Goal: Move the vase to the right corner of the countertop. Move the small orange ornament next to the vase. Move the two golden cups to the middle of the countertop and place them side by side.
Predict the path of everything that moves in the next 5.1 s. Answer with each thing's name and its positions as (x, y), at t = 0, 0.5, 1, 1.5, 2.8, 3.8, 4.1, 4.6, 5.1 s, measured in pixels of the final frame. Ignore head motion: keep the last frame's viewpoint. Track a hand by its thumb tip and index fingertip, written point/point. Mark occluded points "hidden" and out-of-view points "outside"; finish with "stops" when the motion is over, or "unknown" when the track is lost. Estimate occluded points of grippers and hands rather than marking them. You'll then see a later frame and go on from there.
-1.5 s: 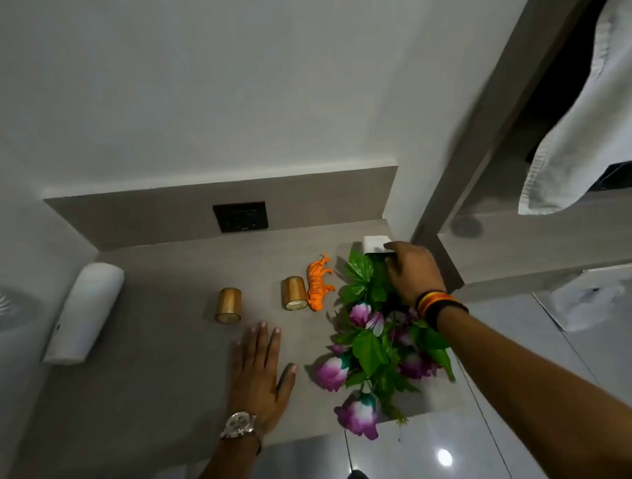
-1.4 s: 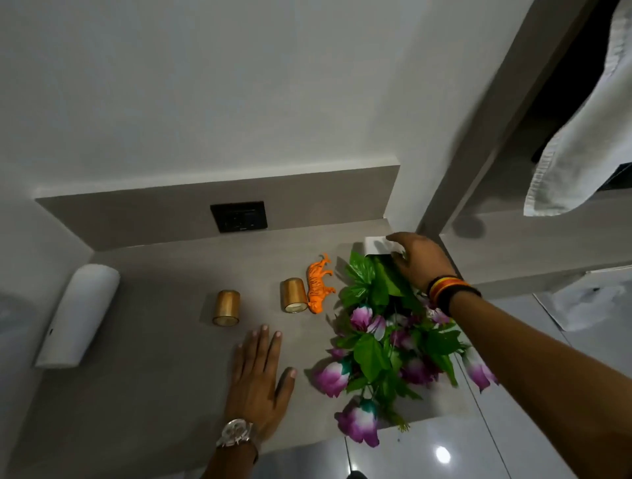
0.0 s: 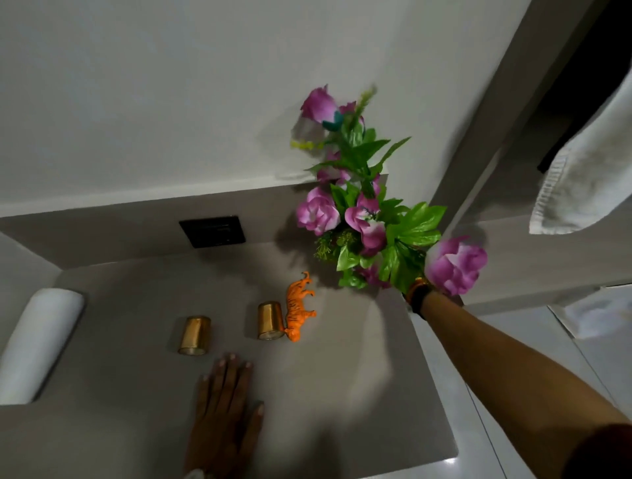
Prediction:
small orange tiger figurine: (297, 307) (297, 307) (297, 307) (295, 304) (310, 277) stops
golden candle cup: (271, 320) (271, 320) (271, 320) (271, 320) (290, 314) (254, 262) (250, 267) (236, 270) (236, 270)
golden candle cup: (196, 335) (196, 335) (196, 335) (196, 335) (196, 335) (196, 335) (196, 335) (194, 332) (210, 267)

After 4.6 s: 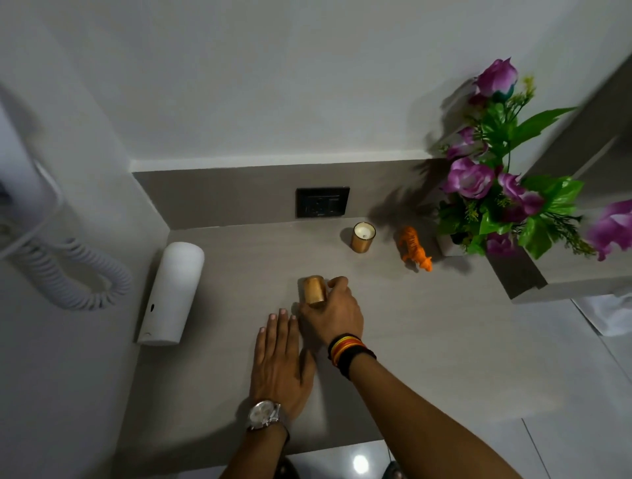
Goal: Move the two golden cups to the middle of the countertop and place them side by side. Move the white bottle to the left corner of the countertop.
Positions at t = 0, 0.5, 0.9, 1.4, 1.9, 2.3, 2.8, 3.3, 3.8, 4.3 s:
golden candle cup: (315, 290) (325, 233) (317, 236) stops
white bottle: (172, 293) (172, 293) (172, 293) (172, 293) (172, 293) (172, 293) (172, 293) (173, 285) (174, 231) (169, 207)
left hand: (308, 349)/(291, 317) (291, 348)/(277, 316) (292, 349)/(277, 316) (291, 346)/(276, 312) (291, 346)/(278, 313) (291, 347)/(277, 313) (268, 346)/(248, 309) (185, 334)/(146, 317) (185, 238)/(146, 225) (175, 203)/(128, 192)
right hand: (297, 304)/(327, 287) (314, 242)/(327, 228) (308, 246)/(321, 224) (353, 244)/(370, 234) (314, 259)/(331, 246) (309, 253)/(324, 246) (308, 326)/(318, 296) stops

